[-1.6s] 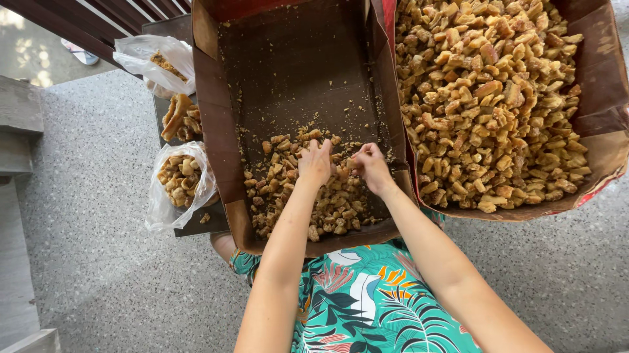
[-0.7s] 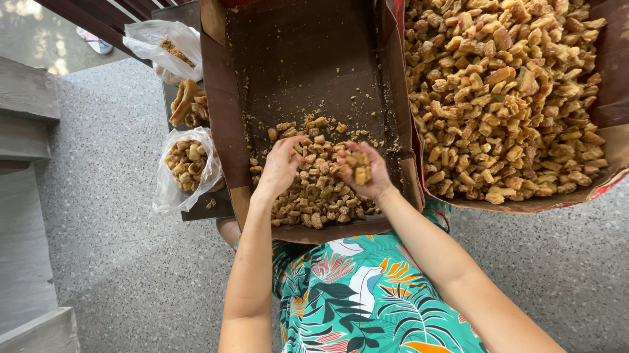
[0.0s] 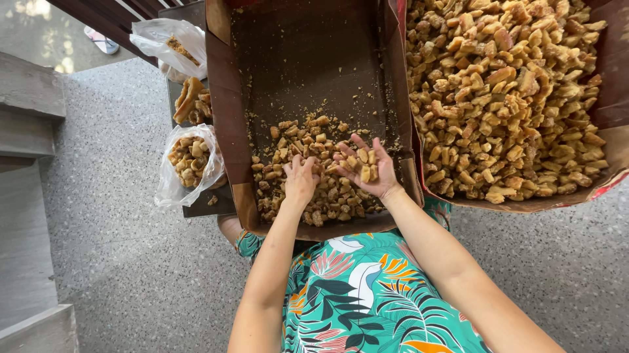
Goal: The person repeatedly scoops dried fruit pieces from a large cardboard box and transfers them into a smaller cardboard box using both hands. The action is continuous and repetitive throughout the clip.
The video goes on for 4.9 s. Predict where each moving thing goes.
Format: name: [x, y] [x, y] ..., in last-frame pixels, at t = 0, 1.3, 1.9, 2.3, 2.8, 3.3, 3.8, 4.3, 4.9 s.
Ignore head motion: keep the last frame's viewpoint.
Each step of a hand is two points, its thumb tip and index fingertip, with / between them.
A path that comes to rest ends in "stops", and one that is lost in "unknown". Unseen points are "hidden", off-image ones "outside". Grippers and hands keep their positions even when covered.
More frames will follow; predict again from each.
handful of golden-brown dried pieces: [365, 164] [422, 124] hidden hidden hidden hidden hidden hidden hidden
handful of golden-brown dried pieces: hidden hidden hidden hidden hidden hidden [325, 155] [362, 157] [366, 154]
left hand: [316, 181]/[317, 160] [331, 176]/[329, 150] [351, 178]/[349, 161] [331, 178]/[333, 163] [311, 165]/[321, 140] [320, 172]/[315, 154] [321, 167]/[319, 146] [331, 190]/[328, 173] [322, 187]/[328, 171]
right hand: [376, 138]/[355, 136] [453, 102]/[424, 107] [465, 113]/[472, 98] [357, 143]/[353, 136] [335, 147]/[331, 145] [331, 168]/[325, 150] [330, 155]/[320, 146] [365, 131]/[354, 135] [375, 133]/[361, 134]

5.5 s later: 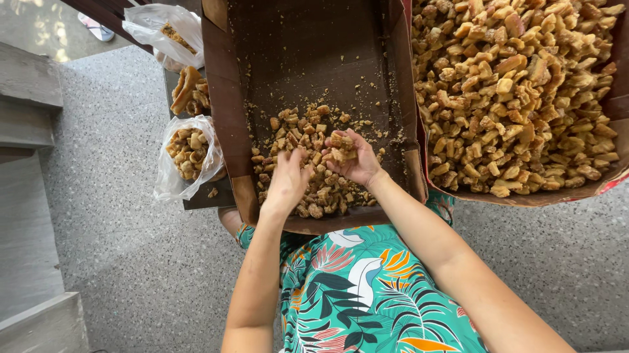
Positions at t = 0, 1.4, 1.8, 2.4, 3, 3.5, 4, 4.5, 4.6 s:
handful of golden-brown dried pieces: [341, 148] [332, 157] [335, 159] [518, 84] hidden hidden hidden hidden hidden
left hand: [309, 167]/[303, 155] [314, 142]/[319, 131] [287, 159]/[286, 147] [308, 176]/[308, 164] [335, 190]/[340, 179] [332, 178]/[339, 167] [341, 200]/[351, 196] [305, 166]/[310, 154] [303, 157]/[300, 145]
right hand: [351, 128]/[334, 132] [344, 132]/[314, 134] [344, 137]/[325, 137] [548, 68]/[536, 62] [407, 110]/[408, 95] [349, 142]/[344, 141] [377, 129]/[359, 135] stops

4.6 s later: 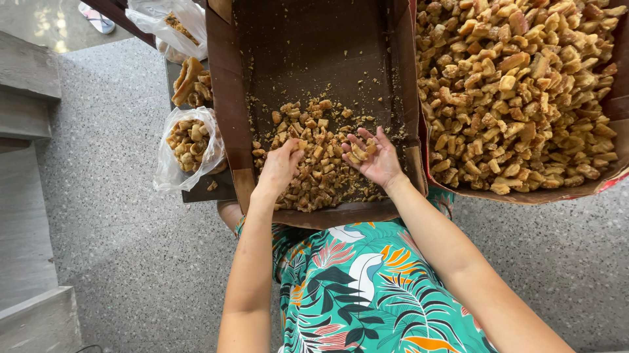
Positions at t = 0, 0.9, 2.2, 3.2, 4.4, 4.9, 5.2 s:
handful of golden-brown dried pieces: [361, 151] [358, 154] [361, 149] [349, 155] [380, 136] hidden hidden
left hand: [305, 153]/[302, 141] [312, 175]/[310, 159] [329, 148]/[323, 129] [341, 164]/[348, 147] [286, 170]/[283, 160] stops
right hand: [380, 127]/[360, 131] [375, 131]/[355, 134] [381, 130]/[361, 131] [365, 134]/[342, 137] [392, 110]/[375, 119] [513, 38]/[535, 21] [470, 76]/[489, 51]

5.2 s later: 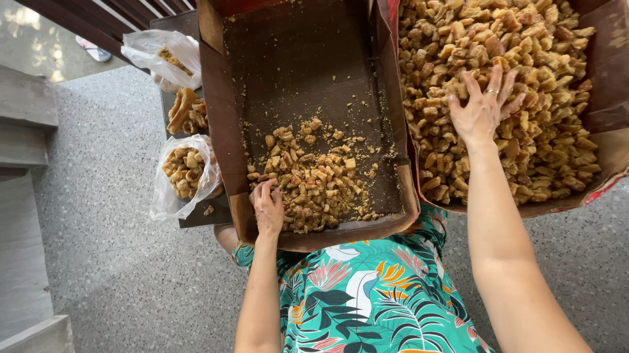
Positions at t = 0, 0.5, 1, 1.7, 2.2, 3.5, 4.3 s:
left hand: [277, 191]/[274, 180] [260, 162]/[257, 152] [290, 147]/[287, 136] [284, 137]/[281, 145] [299, 165]/[294, 154] [259, 179]/[256, 172] [287, 166]/[284, 156]
right hand: [452, 97]/[468, 73] [351, 133]/[348, 129] [342, 142]/[343, 134] [325, 119]/[329, 118] [319, 144]/[311, 136] [336, 143]/[324, 136] [336, 155]/[316, 161]

